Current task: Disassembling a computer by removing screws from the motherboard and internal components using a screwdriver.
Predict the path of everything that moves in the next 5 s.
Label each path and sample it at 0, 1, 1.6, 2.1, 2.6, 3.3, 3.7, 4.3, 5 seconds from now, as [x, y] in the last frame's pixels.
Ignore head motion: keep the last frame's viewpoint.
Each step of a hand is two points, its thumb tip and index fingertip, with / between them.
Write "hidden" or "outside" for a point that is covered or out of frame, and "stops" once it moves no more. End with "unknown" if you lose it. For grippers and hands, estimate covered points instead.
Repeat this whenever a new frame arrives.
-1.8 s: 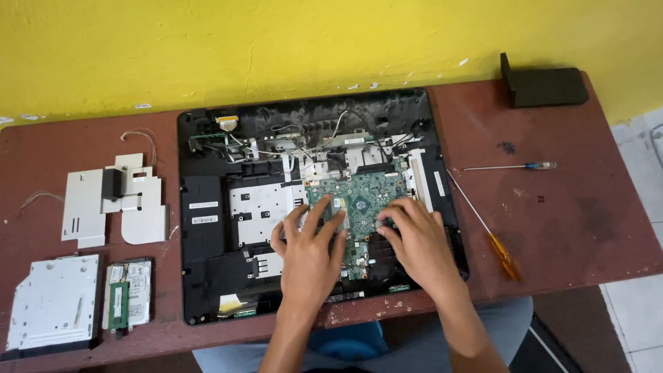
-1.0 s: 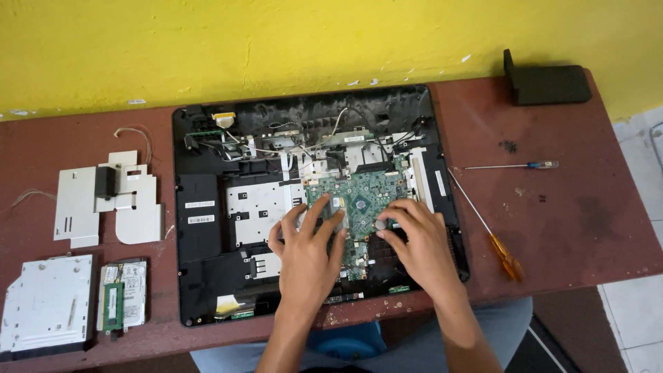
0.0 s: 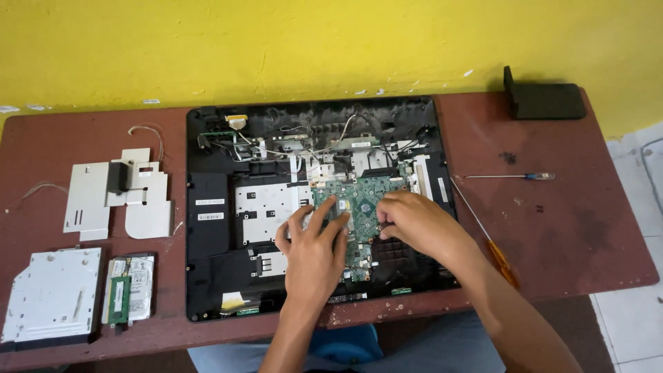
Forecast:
silver coin cell battery: hidden [390, 216] [266, 240] [150, 262] [148, 261] stops
display cable with yellow connector: [261, 149] [261, 149] [261, 149] [261, 149] [261, 149] [261, 149] [261, 149] [261, 149] [289, 144]
left hand: [342, 228]/[347, 220] [343, 229]/[344, 219] [343, 237]/[337, 210] [355, 273]/[349, 258] unknown
right hand: [386, 239]/[387, 226] [392, 222]/[390, 212] [303, 239]/[295, 230] [134, 271]/[131, 265] [138, 272]/[115, 260] [372, 260]/[372, 246] [406, 297]/[414, 272] stops

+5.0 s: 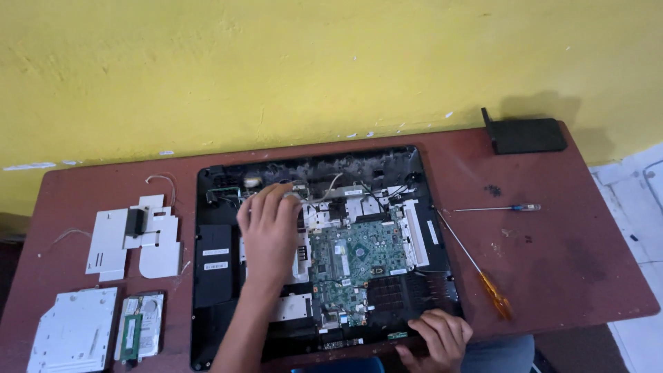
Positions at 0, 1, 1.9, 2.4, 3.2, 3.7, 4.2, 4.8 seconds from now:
display cable with yellow connector: [290, 195] [241, 248] [238, 256] [239, 254] stops
thin black cable: [377, 198] [377, 198] [361, 215] [362, 215] [365, 219] [380, 210] [373, 214] [366, 209]
left hand: [297, 203]/[295, 206] [279, 264]/[277, 264] [283, 273]/[282, 266] [283, 271]/[281, 265] [283, 272]/[282, 264] [284, 267]/[281, 258] stops
right hand: [400, 343]/[409, 323] [381, 223]/[382, 210] [373, 197]/[377, 203] [375, 197]/[379, 205] [376, 200]/[379, 208] [397, 173]/[401, 166] [391, 219]/[387, 194] [442, 297]/[450, 271]

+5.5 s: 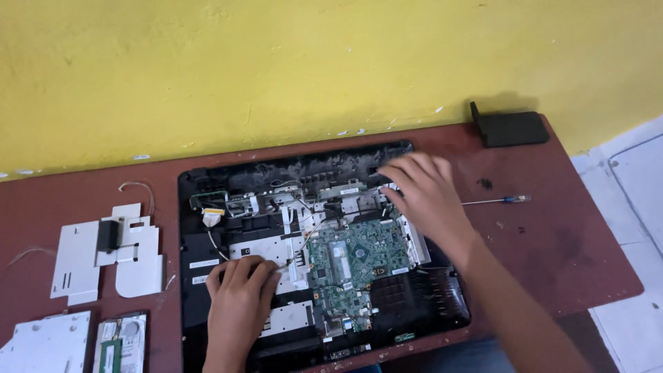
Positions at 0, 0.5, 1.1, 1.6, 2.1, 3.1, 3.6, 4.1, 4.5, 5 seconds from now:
orange-handled screwdriver: [471, 255] [471, 255] [471, 255] [471, 255] [488, 276] [437, 101] [363, 112] [376, 114] [370, 132] [321, 109]
display cable with yellow connector: [229, 260] [229, 259] [229, 259] [229, 258] [230, 255] [237, 238] stops
left hand: [278, 276]/[274, 270] [278, 276]/[274, 268] [277, 276]/[274, 269] [279, 276]/[275, 266] [282, 276]/[277, 263] [346, 244]/[332, 197] [347, 246]/[330, 201] [343, 251]/[324, 227] [342, 251]/[328, 214] [338, 252]/[328, 209]
right hand: [384, 194]/[382, 173] [379, 184]/[362, 165] [383, 173]/[398, 172] [454, 238]/[447, 212] [491, 295]/[501, 282] [465, 102]/[460, 92] [421, 90]/[396, 109] [427, 99]/[401, 108] [399, 140]/[398, 106] [368, 132]/[361, 93]

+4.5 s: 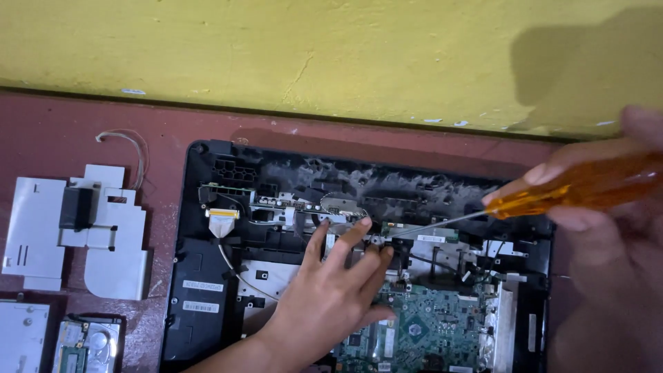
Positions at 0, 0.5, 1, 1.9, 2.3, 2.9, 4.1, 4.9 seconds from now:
orange-handled screwdriver: [539, 196] [513, 197] [499, 253] [480, 266] [474, 270] [507, 264] [599, 301] [596, 314]
left hand: [394, 318]/[389, 255] [388, 313]/[391, 248] [391, 314]/[393, 249] [391, 313]/[390, 248] [389, 314]/[387, 251] [387, 316]/[386, 251] [398, 289]/[384, 243] [397, 290]/[383, 244]
right hand: [562, 195]/[588, 129] [542, 204]/[583, 128] [510, 271]/[516, 226] [458, 282]/[473, 239] [489, 302]/[444, 257] [587, 340]/[514, 299] [576, 268]/[544, 219] [571, 326]/[509, 351]

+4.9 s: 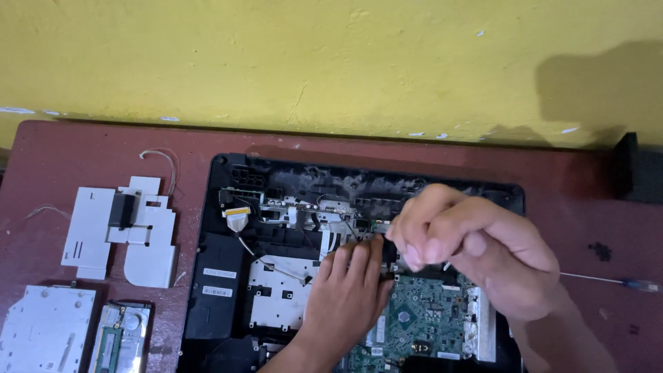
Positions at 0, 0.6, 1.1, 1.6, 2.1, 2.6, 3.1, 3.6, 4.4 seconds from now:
orange-handled screwdriver: [450, 206] [450, 212] [439, 229] [455, 236] [444, 267] [448, 243] [466, 226] [440, 209] [427, 230]
right hand: [468, 239]/[426, 256] [480, 214]/[477, 228] [453, 239]/[431, 237] [471, 264]/[467, 228] [453, 244]/[440, 251] [477, 249]/[419, 250] [543, 265]/[488, 220] [455, 231]/[443, 234] [430, 241]/[406, 210]

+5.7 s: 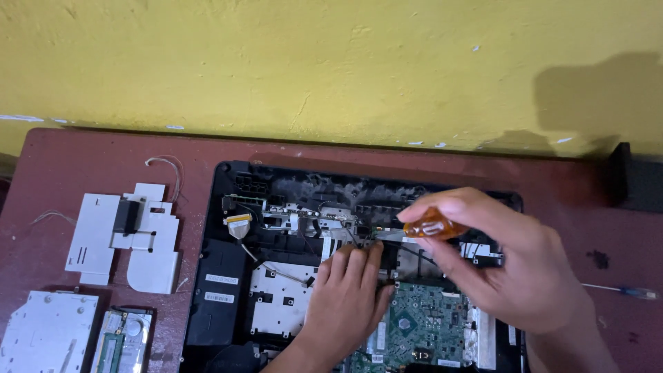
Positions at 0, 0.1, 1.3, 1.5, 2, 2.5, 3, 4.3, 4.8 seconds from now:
orange-handled screwdriver: [428, 225] [427, 228] [420, 220] [417, 232] [408, 228] [415, 228] [418, 229] [420, 220] [427, 215]
right hand: [427, 240]/[410, 219] [417, 247]/[414, 213] [415, 240]/[427, 241] [418, 244]/[409, 216] [415, 245]/[407, 225] [418, 257]/[399, 238] [412, 241]/[410, 206] [421, 233]/[425, 196] [426, 228]/[437, 187]

